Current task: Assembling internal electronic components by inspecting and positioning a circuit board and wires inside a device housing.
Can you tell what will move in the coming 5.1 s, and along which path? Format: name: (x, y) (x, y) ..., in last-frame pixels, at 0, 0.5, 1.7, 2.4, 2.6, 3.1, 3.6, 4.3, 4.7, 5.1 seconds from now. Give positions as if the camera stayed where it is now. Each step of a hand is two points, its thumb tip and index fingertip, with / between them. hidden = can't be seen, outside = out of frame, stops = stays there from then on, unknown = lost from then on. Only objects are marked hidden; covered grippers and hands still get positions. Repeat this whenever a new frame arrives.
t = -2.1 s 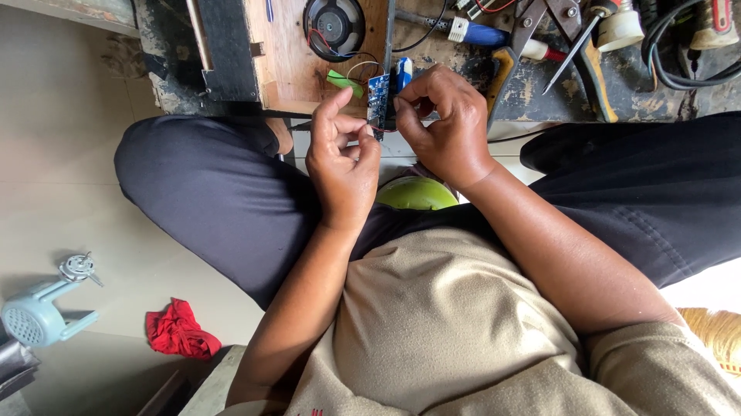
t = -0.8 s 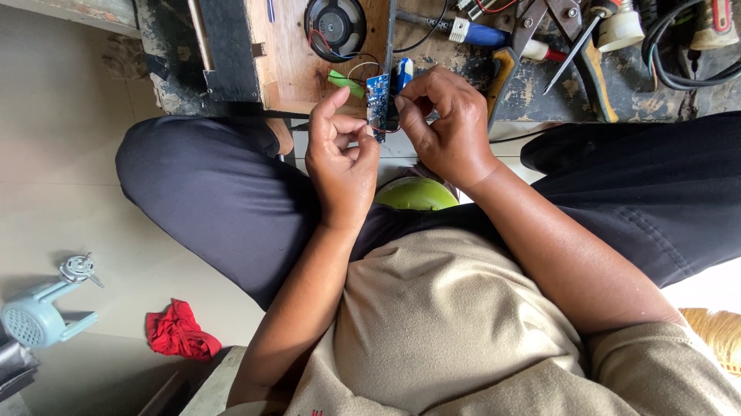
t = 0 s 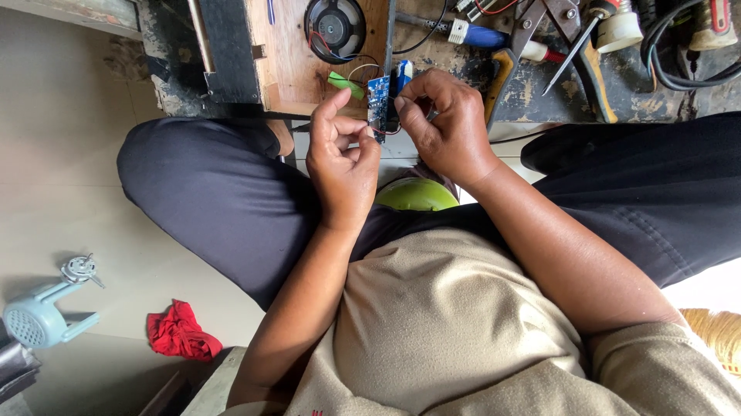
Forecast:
right hand: (404, 104)/(407, 106) (405, 103)/(407, 104) (405, 100)/(410, 105) (405, 101)/(411, 106) (407, 102)/(412, 105) (406, 100)/(411, 104) (405, 104)/(409, 107) (402, 122)/(405, 115) (412, 109)/(404, 105) (418, 102)/(418, 101)

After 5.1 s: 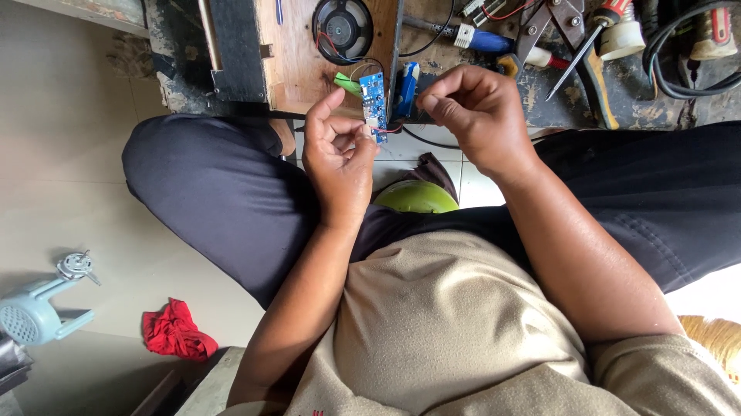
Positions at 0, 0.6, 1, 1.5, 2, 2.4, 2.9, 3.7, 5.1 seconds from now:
right hand: (427, 102)/(427, 102) (437, 88)/(452, 96) (417, 107)/(424, 89) (405, 122)/(410, 118) (406, 126)/(406, 120) (406, 125)/(408, 119) (406, 115)/(404, 117) stops

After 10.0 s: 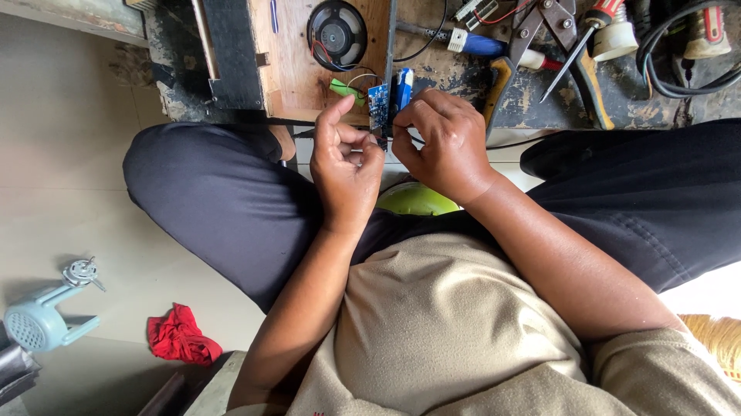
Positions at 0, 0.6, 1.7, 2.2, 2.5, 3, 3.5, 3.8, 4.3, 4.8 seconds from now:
right hand: (402, 116)/(400, 125) (402, 117)/(399, 124) (401, 117)/(400, 122) (400, 117)/(400, 121) (401, 119)/(403, 118) (402, 119)/(403, 118) (401, 121)/(404, 121) (400, 120)/(403, 122) (406, 120)/(404, 122) (420, 100)/(430, 100)

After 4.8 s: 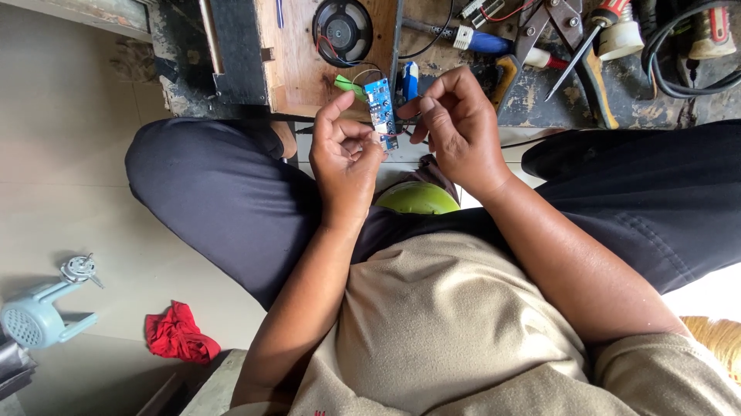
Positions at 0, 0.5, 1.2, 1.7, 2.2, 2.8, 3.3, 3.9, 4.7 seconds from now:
right hand: (424, 100)/(433, 101) (420, 106)/(427, 103) (399, 128)/(411, 104) (396, 128)/(397, 125) (396, 127)/(397, 126) (398, 131)/(398, 133) (399, 131)/(397, 132) (401, 132)/(398, 131) (412, 120)/(409, 118)

